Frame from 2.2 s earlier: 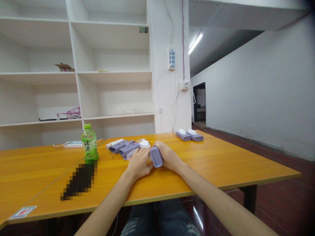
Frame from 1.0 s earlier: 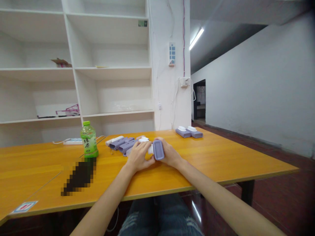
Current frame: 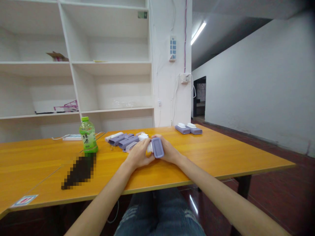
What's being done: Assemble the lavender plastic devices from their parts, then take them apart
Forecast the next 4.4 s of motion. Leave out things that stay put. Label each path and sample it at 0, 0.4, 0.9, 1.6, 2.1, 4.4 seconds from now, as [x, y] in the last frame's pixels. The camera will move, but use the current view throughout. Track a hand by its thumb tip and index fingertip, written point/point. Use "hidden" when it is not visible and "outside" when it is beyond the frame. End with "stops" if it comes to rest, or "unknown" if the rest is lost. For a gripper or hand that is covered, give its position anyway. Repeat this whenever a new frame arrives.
lavender device housing: [157, 146] [156, 146] [161, 140] [161, 137] [152, 142] [155, 148]
lavender end cap: [158, 149] [158, 149] [162, 141] [173, 131] [162, 138] hidden
left hand: [154, 155]/[154, 142] [153, 155]/[154, 142] [149, 152]/[152, 140] [153, 149]/[149, 135] [150, 150]/[150, 135] [150, 155]/[154, 139]
right hand: [154, 154]/[153, 138] [155, 154]/[153, 139] [156, 148]/[158, 134] [159, 137]/[162, 134] [163, 135]/[159, 138] unknown

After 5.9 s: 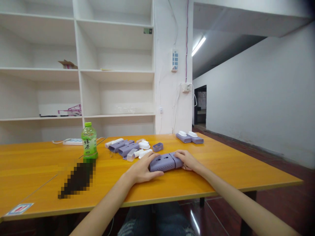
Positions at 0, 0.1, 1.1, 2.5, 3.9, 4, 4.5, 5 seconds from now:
lavender device housing: [162, 163] [164, 163] [165, 166] [161, 167] [145, 153] stops
lavender end cap: [177, 159] [179, 159] [179, 160] [177, 162] [191, 155] stops
metal spring with lavender plate: hidden hidden hidden hidden [169, 159] [167, 160] [163, 163] [162, 163]
left hand: [162, 174]/[162, 156] [162, 173]/[162, 156] [157, 166]/[158, 163] [146, 165]/[149, 165] [136, 152]/[137, 147] [135, 152]/[139, 147] [166, 172]/[166, 159] [162, 158]/[162, 161]
right hand: [172, 155]/[172, 156] [174, 155]/[173, 155] [174, 174]/[168, 154] [172, 176]/[168, 156] [170, 162]/[168, 160] [168, 163]/[166, 160] [166, 168]/[164, 165] [164, 167]/[163, 164]

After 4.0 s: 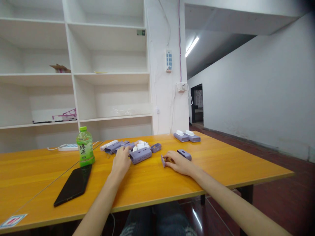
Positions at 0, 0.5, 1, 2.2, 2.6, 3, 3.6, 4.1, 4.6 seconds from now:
lavender end cap: [185, 155] [185, 155] [185, 155] [165, 167] [162, 164] [162, 167] [163, 160] [156, 154] [151, 151]
left hand: [132, 155]/[135, 149] [162, 173]/[162, 160] [158, 159]/[158, 162] [162, 168]/[161, 164] [162, 169]/[159, 170] [161, 169]/[161, 168] [157, 164]/[159, 162] [161, 172]/[166, 167] [155, 158]/[156, 153]
right hand: [165, 164]/[163, 161] [162, 169]/[160, 166] [160, 168]/[159, 165] [161, 163]/[157, 162] [157, 175]/[154, 154] [158, 185]/[153, 159] [159, 173]/[158, 149] [164, 165]/[161, 167] [172, 152]/[172, 149]

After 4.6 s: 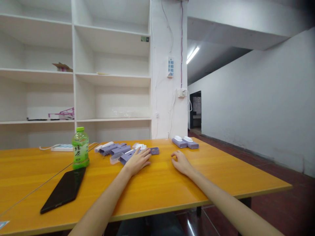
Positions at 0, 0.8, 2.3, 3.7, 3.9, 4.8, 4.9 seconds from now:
lavender device with white brush: [179, 142] [179, 142] [171, 165] [165, 173] [166, 175] [160, 180] [159, 180]
translucent pink cover: [116, 159] [116, 159] [116, 159] [112, 157] [111, 159] [109, 168] [109, 168]
small white roller: hidden hidden hidden [151, 175] [151, 177] [150, 185] [149, 185]
lavender end cap: hidden [183, 144] [180, 166] [177, 171] [180, 173] hidden hidden
left hand: [153, 164]/[155, 158] [161, 168]/[162, 160] [172, 181]/[166, 159] [117, 172]/[114, 161] [118, 169]/[114, 156] [150, 195]/[152, 185] [150, 195]/[151, 185]
right hand: [170, 158]/[170, 155] [169, 159]/[169, 155] [173, 174]/[177, 163] [170, 183]/[169, 164] [172, 186]/[170, 165] [156, 192]/[158, 163] [158, 190]/[156, 165]

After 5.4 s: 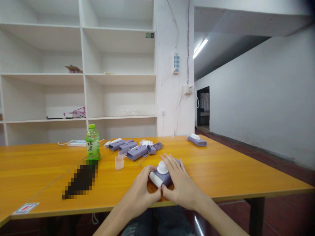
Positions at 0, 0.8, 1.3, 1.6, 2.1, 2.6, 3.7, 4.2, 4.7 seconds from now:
lavender device with white brush: [164, 173] [164, 175] [166, 170] [166, 170] [167, 170] [161, 171] [155, 175] [156, 178] [153, 172]
small white roller: [156, 179] [156, 185] [142, 177] [134, 167] [127, 157] [130, 153] stops
lavender end cap: hidden hidden [178, 167] [178, 169] [180, 170] [176, 173] [172, 172] [173, 177] [170, 169]
left hand: [159, 189]/[159, 174] [160, 192]/[162, 175] [141, 184]/[149, 171] [138, 170]/[136, 165] [129, 160]/[125, 153] [136, 159]/[133, 146] [154, 187]/[151, 160] [155, 192]/[152, 162] [153, 184]/[150, 162]
right hand: [164, 188]/[162, 159] [165, 186]/[160, 160] [170, 181]/[171, 154] [169, 180]/[171, 156] [168, 182]/[171, 163] [168, 184]/[167, 161] [171, 172]/[164, 165] [171, 175]/[169, 165] [170, 166]/[165, 170]

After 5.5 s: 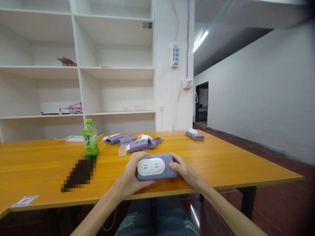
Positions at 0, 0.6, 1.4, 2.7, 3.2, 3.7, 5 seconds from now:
lavender device with white brush: [152, 167] [151, 168] [146, 164] [137, 164] [134, 166] stops
lavender end cap: [170, 165] [171, 167] [184, 158] [186, 161] stops
left hand: [153, 180]/[149, 156] [153, 184]/[149, 156] [151, 175]/[145, 155] [140, 175]/[131, 150] [135, 177]/[127, 154] [136, 177]/[128, 157] [135, 177]/[128, 159]
right hand: [168, 163]/[163, 159] [168, 163]/[160, 161] [181, 150]/[182, 162] [128, 167]/[146, 147] [125, 165]/[141, 151] [130, 164]/[143, 150] [131, 161]/[142, 157]

